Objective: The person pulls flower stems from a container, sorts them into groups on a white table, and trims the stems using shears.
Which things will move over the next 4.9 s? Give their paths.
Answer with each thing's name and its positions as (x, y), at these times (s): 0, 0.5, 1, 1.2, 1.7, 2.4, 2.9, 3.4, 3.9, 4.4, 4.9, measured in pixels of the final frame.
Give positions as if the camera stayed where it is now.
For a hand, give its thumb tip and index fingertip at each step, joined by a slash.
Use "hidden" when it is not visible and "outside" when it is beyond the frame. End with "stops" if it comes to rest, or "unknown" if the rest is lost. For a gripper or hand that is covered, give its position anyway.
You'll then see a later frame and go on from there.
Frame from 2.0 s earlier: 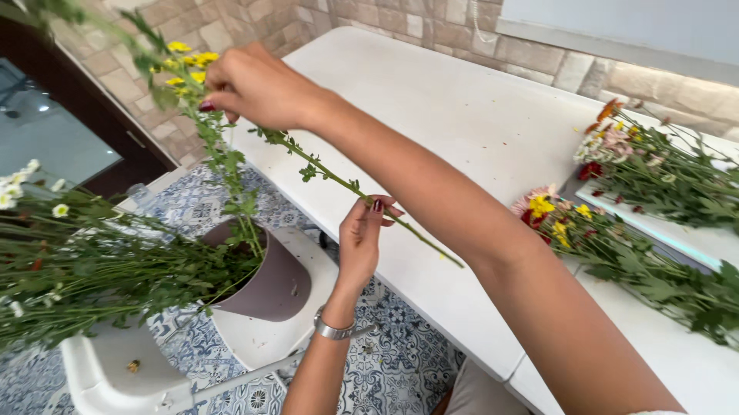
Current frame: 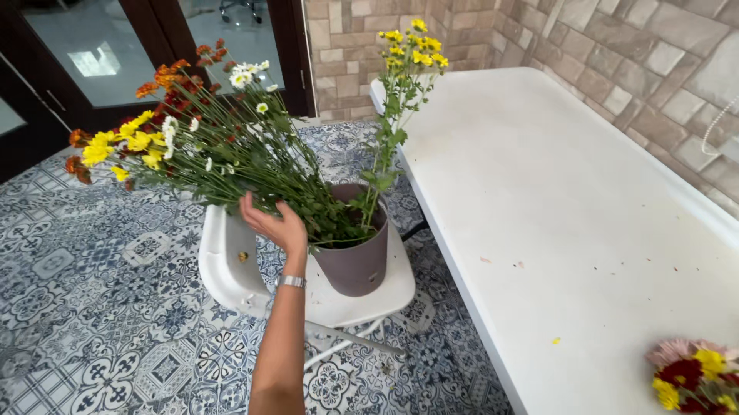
mixed bunch of chrysanthemums: (219, 156) (198, 139) (210, 135) (219, 134) (238, 140) (263, 139) (256, 148) (266, 145) (259, 152) (249, 156) (245, 154)
orange chrysanthemum stem: hidden hidden hidden hidden (255, 133) (363, 139) (392, 144) (400, 151) (419, 157) (435, 126) (405, 110)
left hand: (285, 202)/(262, 190) (245, 155)/(174, 179) (246, 175)/(228, 174) (253, 183)/(245, 176) (264, 197)/(260, 184) (286, 203)/(280, 188) (272, 207)/(272, 204) (281, 211)/(281, 207) (281, 216)/(280, 198) (277, 222)/(274, 224) (274, 223)/(268, 233)

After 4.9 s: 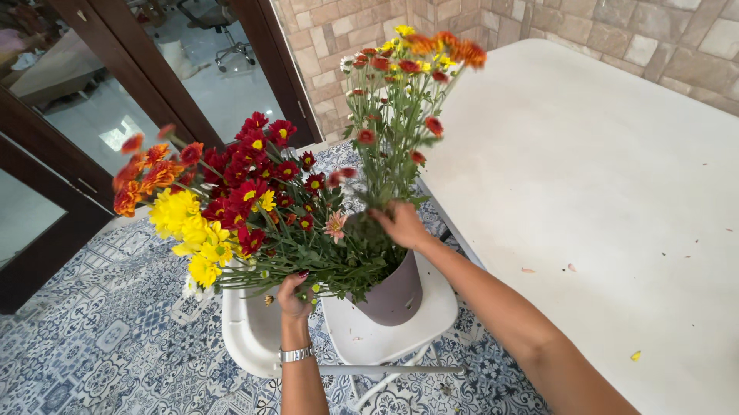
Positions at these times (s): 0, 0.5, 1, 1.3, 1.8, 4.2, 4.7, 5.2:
mixed bunch of chrysanthemums: (254, 225) (236, 248) (238, 241) (243, 226) (265, 208) hidden (366, 245) (307, 180)
orange chrysanthemum stem: (410, 133) (470, 97) (436, 92) (472, 105) (510, 168) outside outside outside
left hand: (302, 278)/(299, 290) (292, 292)/(286, 302) (293, 290)/(293, 285) (295, 278)/(294, 272) (304, 254)/(303, 254) unknown
right hand: (370, 211)/(382, 221) (415, 156)/(413, 150) (399, 146)/(397, 151) (413, 176)/(410, 176) (425, 209)/(421, 210) outside outside outside

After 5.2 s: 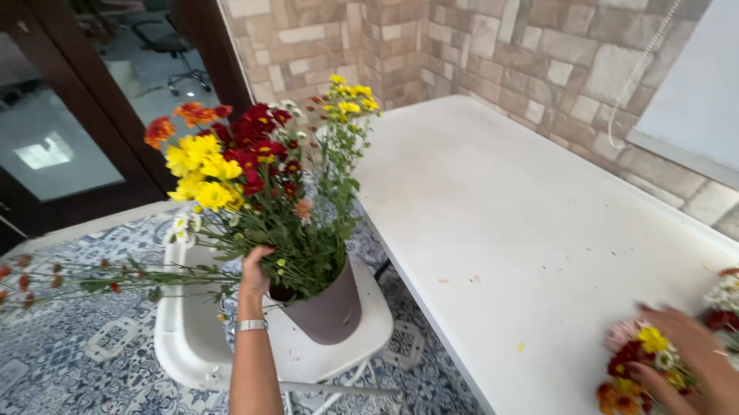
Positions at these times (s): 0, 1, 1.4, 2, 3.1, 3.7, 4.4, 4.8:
mixed bunch of chrysanthemums: (254, 196) (223, 213) (221, 218) (215, 230) (167, 247) (162, 252) (161, 256) (152, 253)
dark red chrysanthemum stem: hidden (249, 187) (265, 186) (245, 198) (280, 192) (282, 199) (277, 168) (273, 144)
left hand: (262, 244)/(266, 239) (231, 264)/(236, 259) (227, 266)/(230, 264) (223, 275)/(229, 266) (211, 273)/(216, 268) (227, 256)/(160, 257) (214, 269)/(158, 257) (191, 251)/(135, 266)
right hand: (654, 359)/(655, 301) (284, 239)/(284, 230) (295, 234)/(298, 233) (296, 236)/(302, 218) (295, 244)/(305, 239) (302, 249)/(290, 242) (281, 226)/(292, 224) (279, 208)/(291, 209)

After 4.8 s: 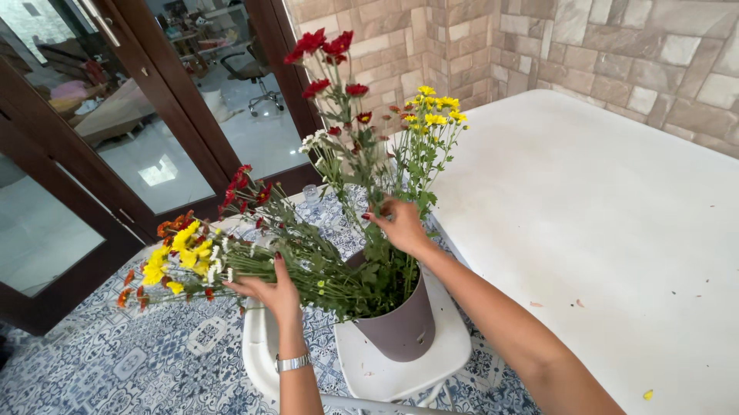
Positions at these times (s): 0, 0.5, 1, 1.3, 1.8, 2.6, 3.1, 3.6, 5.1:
mixed bunch of chrysanthemums: (248, 256) (247, 264) (260, 267) (261, 268) (306, 253) (266, 275) (266, 275) (266, 275) hidden
dark red chrysanthemum stem: (360, 150) (337, 108) (473, 210) (520, 232) (577, 229) (457, 180) (466, 147) (679, 120) outside
left hand: (284, 256)/(236, 269) (297, 261)/(234, 285) (339, 268)/(289, 260) (353, 275)/(313, 261) (409, 276)/(388, 248) (404, 303)/(396, 273) (387, 306)/(375, 277) (490, 316)/(481, 278) outside
right hand: (365, 216)/(376, 216) (356, 187)/(359, 189) (424, 236)/(420, 237) (459, 241)/(456, 240) (510, 240)/(508, 237) (423, 236)/(421, 237) (412, 201)/(413, 200) (646, 61)/(644, 86) outside

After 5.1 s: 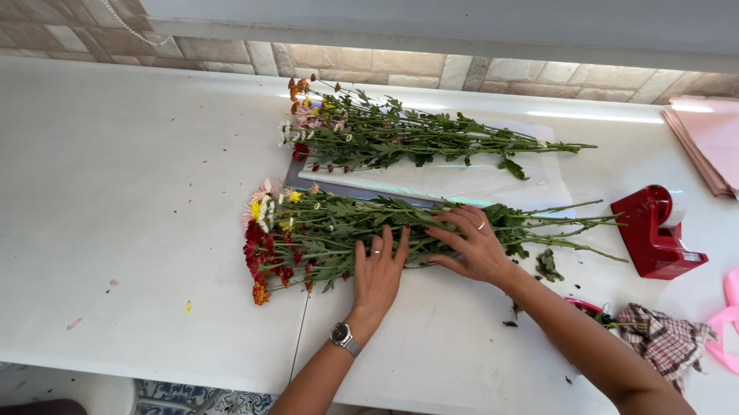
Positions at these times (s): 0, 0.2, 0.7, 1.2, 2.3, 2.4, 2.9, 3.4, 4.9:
red-handled pruning shears: (581, 307) (581, 307) (581, 307) (581, 307) (568, 321) (578, 306) (408, 264) (403, 278) (490, 309)
loose leaf scraps: (547, 266) (547, 266) (547, 266) (547, 266) (547, 266) (547, 266) (547, 266) (591, 291) (584, 293)
left hand: (394, 260)/(406, 231) (396, 258)/(406, 231) (400, 241)/(411, 221) (407, 242)/(419, 222) (525, 310)/(533, 295) (518, 302)/(521, 288) (409, 267)/(419, 274) (400, 280)/(412, 287) (500, 297)/(511, 294)
right hand: (428, 253)/(426, 232) (458, 262)/(460, 197) (466, 243)/(469, 211) (520, 236)/(516, 223) (555, 336)/(571, 297) (560, 324)/(575, 281) (464, 312)/(481, 266) (505, 305)/(543, 276) (472, 356)/(499, 276)

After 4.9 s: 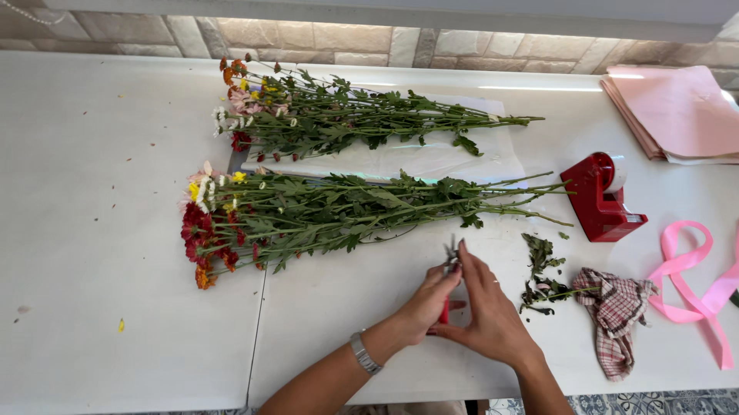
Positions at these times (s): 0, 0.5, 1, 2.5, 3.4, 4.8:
dark red chrysanthemum stem: (323, 221) (323, 221) (322, 217) (340, 285) (311, 286) (298, 276)
red-handled pruning shears: (448, 282) (592, 269) stops
checkered cloth: (614, 311) (603, 286) (603, 308) stops
left hand: (458, 269)/(469, 266) (399, 243)/(401, 230) (347, 223)/(355, 216) (350, 281)/(355, 274) (309, 286)/(320, 282) (297, 269)/(307, 262)
right hand: (435, 332)/(455, 249) (582, 288)/(623, 254) (431, 207)/(427, 199) (471, 285)/(460, 273) (599, 294)/(594, 281) (462, 269)/(459, 268)

